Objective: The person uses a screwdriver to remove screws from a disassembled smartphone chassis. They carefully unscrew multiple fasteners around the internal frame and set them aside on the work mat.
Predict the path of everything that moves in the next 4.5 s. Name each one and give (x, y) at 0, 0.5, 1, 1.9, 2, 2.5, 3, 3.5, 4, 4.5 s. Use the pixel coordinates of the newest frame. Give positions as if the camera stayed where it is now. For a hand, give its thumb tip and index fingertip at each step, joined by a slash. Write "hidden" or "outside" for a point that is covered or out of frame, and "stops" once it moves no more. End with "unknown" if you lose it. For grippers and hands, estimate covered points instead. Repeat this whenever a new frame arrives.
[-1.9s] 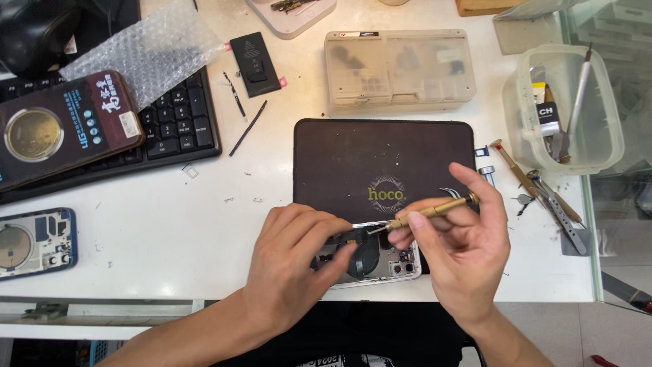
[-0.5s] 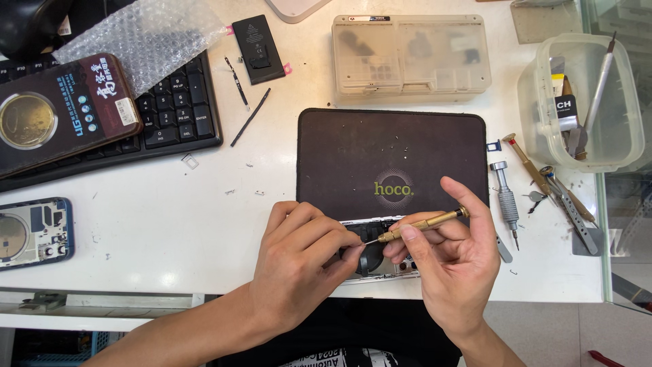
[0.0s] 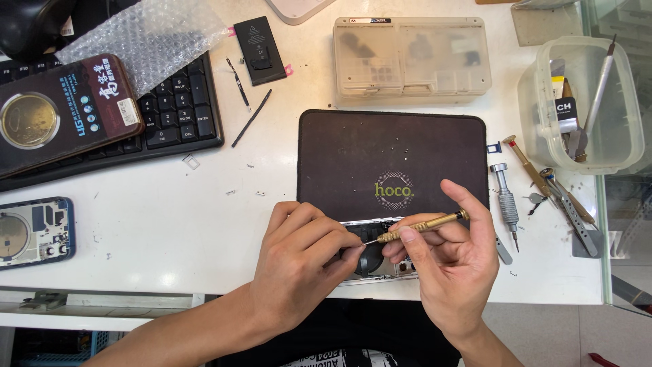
gold precision screwdriver: (418, 227) (414, 232) (457, 278) (422, 276) (422, 275) (418, 274) (417, 273) (413, 271) (413, 273) (409, 275)
left hand: (359, 250)/(354, 248) (366, 260)/(359, 242) (366, 294)/(381, 224) (376, 295)/(377, 228) (376, 294)/(376, 228) (376, 294)/(378, 228) stops
right hand: (410, 230)/(446, 183) (409, 234)/(444, 187) (454, 283)/(493, 298) (416, 282)/(432, 289) (416, 282)/(431, 288) (414, 278)/(424, 283) (413, 277)/(419, 282) (412, 279)/(417, 276) (412, 279)/(417, 275) (406, 285)/(408, 277)

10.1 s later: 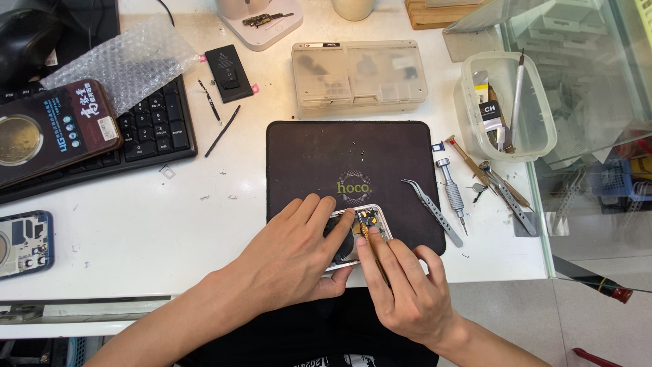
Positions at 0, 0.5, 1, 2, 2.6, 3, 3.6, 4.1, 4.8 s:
gold precision screwdriver: (375, 255) (393, 260) (460, 265) (423, 294) (428, 293) (449, 246) (422, 152) (358, 156) (354, 157)
white smartphone chassis: (339, 241) (335, 243) (343, 272) (344, 298) (346, 304) (336, 273) (341, 238) (339, 232) (339, 232)
left hand: (343, 273)/(343, 212) (336, 277)/(348, 210) (331, 290)/(361, 271) (330, 331)/(347, 319) (335, 340)/(341, 308) (336, 309)/(324, 233) (344, 274)/(337, 206) (297, 200)/(295, 183) (315, 198)/(310, 186)
right hand: (368, 259)/(363, 237) (391, 274)/(394, 264) (423, 259)/(416, 232) (401, 282)/(388, 274) (400, 283)/(389, 271) (445, 236)/(419, 230) (452, 128)/(421, 134) (350, 166)/(363, 133) (351, 158)/(366, 136)

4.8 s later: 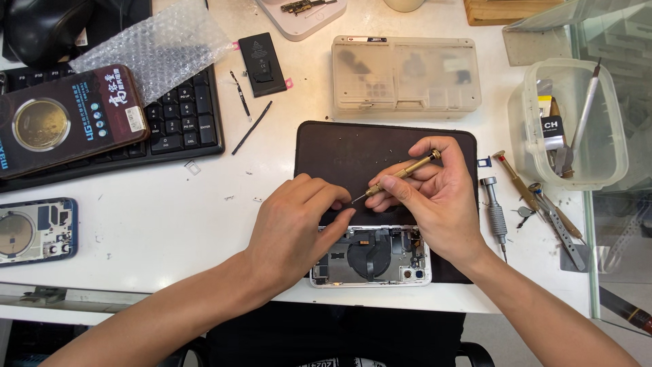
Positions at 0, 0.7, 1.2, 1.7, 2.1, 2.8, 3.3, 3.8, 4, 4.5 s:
gold precision screwdriver: (395, 176) (397, 178) (395, 181) (397, 179) (400, 178) (433, 278) (419, 274) (413, 273) stops
left hand: (348, 217)/(344, 204) (347, 208)/(346, 203) (350, 209)/(348, 202) (351, 279)/(339, 195) (348, 302)/(351, 221) (356, 292)/(373, 224) stops
right hand: (392, 177)/(411, 154) (390, 179)/(411, 157) (390, 180)/(411, 160) (390, 180)/(407, 155) (392, 181)/(412, 156) (427, 281)/(451, 292) (412, 276)/(428, 282) (406, 275)/(420, 278) stops

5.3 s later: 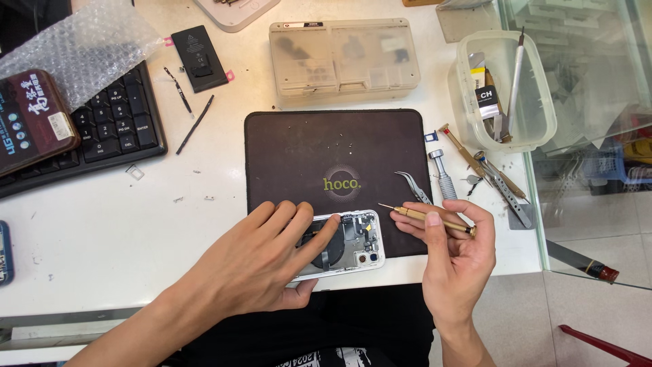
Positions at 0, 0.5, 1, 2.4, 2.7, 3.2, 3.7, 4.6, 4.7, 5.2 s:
gold precision screwdriver: (428, 218) (427, 217) (428, 219) (360, 254) (360, 254) (356, 255) (357, 254) (355, 255) (357, 257) (360, 265)
right hand: (435, 212)/(444, 199) (436, 213)/(445, 200) (436, 218)/(446, 202) (359, 259)/(373, 256) (359, 259)/(371, 257) (354, 265)/(361, 258) (357, 266)/(360, 256) (353, 264)/(351, 249) (355, 267)/(348, 251) (357, 275)/(345, 254)

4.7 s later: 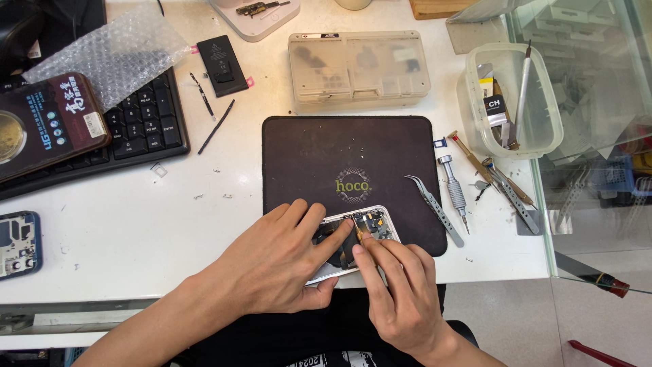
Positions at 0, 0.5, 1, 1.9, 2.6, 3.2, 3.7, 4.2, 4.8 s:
gold precision screwdriver: (369, 254) (372, 261) (371, 264) (372, 258) (373, 256) (374, 256) (370, 253) (395, 265) (467, 231)
right hand: (367, 264)/(360, 247) (369, 272)/(357, 250) (363, 277)/(354, 253) (366, 266)/(361, 248) (368, 266)/(363, 246) (366, 267)/(361, 245) (364, 267)/(358, 248) (400, 279)/(401, 273) (449, 230)/(437, 206)

